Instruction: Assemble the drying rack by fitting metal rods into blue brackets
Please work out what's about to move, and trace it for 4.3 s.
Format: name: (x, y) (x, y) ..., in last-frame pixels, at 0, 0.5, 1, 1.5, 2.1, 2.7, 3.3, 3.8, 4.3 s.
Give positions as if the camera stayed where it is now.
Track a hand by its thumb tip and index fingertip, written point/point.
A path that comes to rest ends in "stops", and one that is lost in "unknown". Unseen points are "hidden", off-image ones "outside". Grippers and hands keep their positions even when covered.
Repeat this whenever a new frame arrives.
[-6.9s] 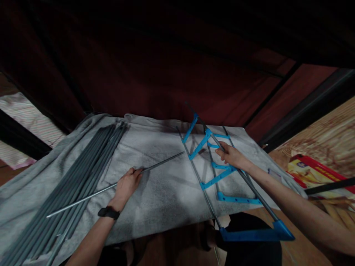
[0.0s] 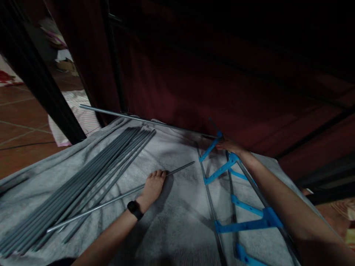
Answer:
gray metal rod: (153, 122) (150, 114) (158, 121) (163, 124) (163, 124) (149, 120) (144, 117) (138, 118) (133, 120)
gray metal rod: (130, 193) (137, 201) (146, 195) (104, 183) (111, 178) (124, 173) (144, 156) (141, 148) (142, 133)
left hand: (162, 178)/(166, 174) (177, 171)/(179, 170) unknown
right hand: (215, 145)/(214, 138) (220, 140)/(220, 137) (219, 141)/(218, 137) (218, 141)/(217, 138) stops

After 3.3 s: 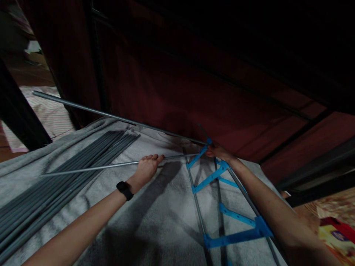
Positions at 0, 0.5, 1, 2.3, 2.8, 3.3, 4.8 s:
gray metal rod: (128, 121) (120, 122) (114, 123) (131, 124) (137, 123) (146, 129) (151, 131)
gray metal rod: (125, 164) (122, 155) (123, 138) (131, 135) (137, 138) (146, 141) (147, 144)
gray metal rod: hidden hidden hidden hidden hidden (62, 206) (118, 184)
left hand: (156, 162)/(163, 158) (157, 157)/(163, 153) (160, 149)/(167, 146) (164, 148)/(169, 145) (162, 158)/(173, 152) (99, 179)/(103, 176) (125, 184)/(129, 181)

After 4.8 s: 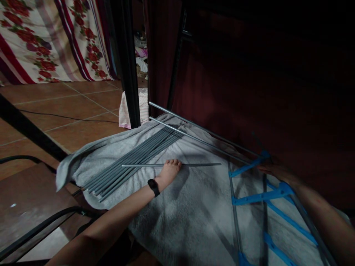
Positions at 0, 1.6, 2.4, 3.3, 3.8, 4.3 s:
gray metal rod: (202, 129) (188, 116) hidden (180, 119) (181, 119) (183, 118)
gray metal rod: (197, 140) (185, 129) hidden (179, 134) (181, 133) (183, 132)
gray metal rod: (172, 165) (176, 148) (176, 148) (179, 137) (178, 134) (181, 137)
left hand: (177, 167)/(179, 166) (198, 157)/(201, 156) (198, 157)/(202, 156) (199, 150)/(203, 149) (199, 150)/(202, 149) (204, 151)/(203, 150)

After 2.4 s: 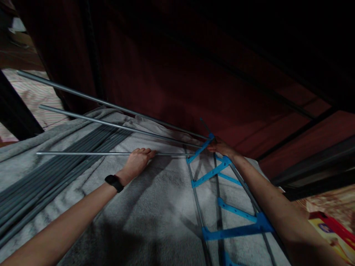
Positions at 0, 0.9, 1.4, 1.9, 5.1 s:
gray metal rod: hidden (113, 115) (116, 114) (118, 113) (156, 119)
gray metal rod: hidden (118, 135) (120, 133) (122, 132) (150, 131)
gray metal rod: (116, 154) (118, 139) (116, 136) (121, 138) (143, 145)
left hand: (150, 156)/(155, 154) (150, 148)/(155, 146) (150, 149)/(154, 146) (156, 149)/(155, 148) (34, 172)/(41, 163)

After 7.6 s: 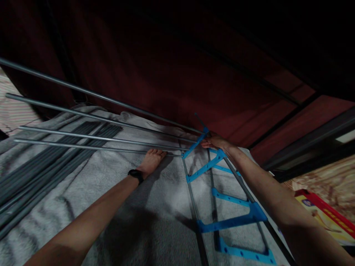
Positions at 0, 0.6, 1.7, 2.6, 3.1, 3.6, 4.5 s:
rack side frame with blue brackets: (216, 189) hidden (217, 187) (217, 188) (216, 189) (214, 191) (229, 198)
gray metal rod: (111, 100) hidden (105, 112) (101, 104) (112, 116) (123, 126) (140, 120)
gray metal rod: (108, 120) hidden (97, 135) (109, 127) (117, 134) (125, 141) (137, 136)
gray metal rod: (106, 139) hidden (108, 146) (111, 143) (118, 148) (124, 153) (137, 150)
gray metal rod: (104, 149) (104, 145) (102, 149) (107, 145) (120, 155) (129, 158) (139, 155)
left hand: (160, 157)/(167, 154) (161, 156)/(167, 154) (161, 158)/(169, 153) (162, 156)/(169, 152) (150, 159)/(158, 153) (141, 165)/(145, 155) (119, 163)/(125, 154)

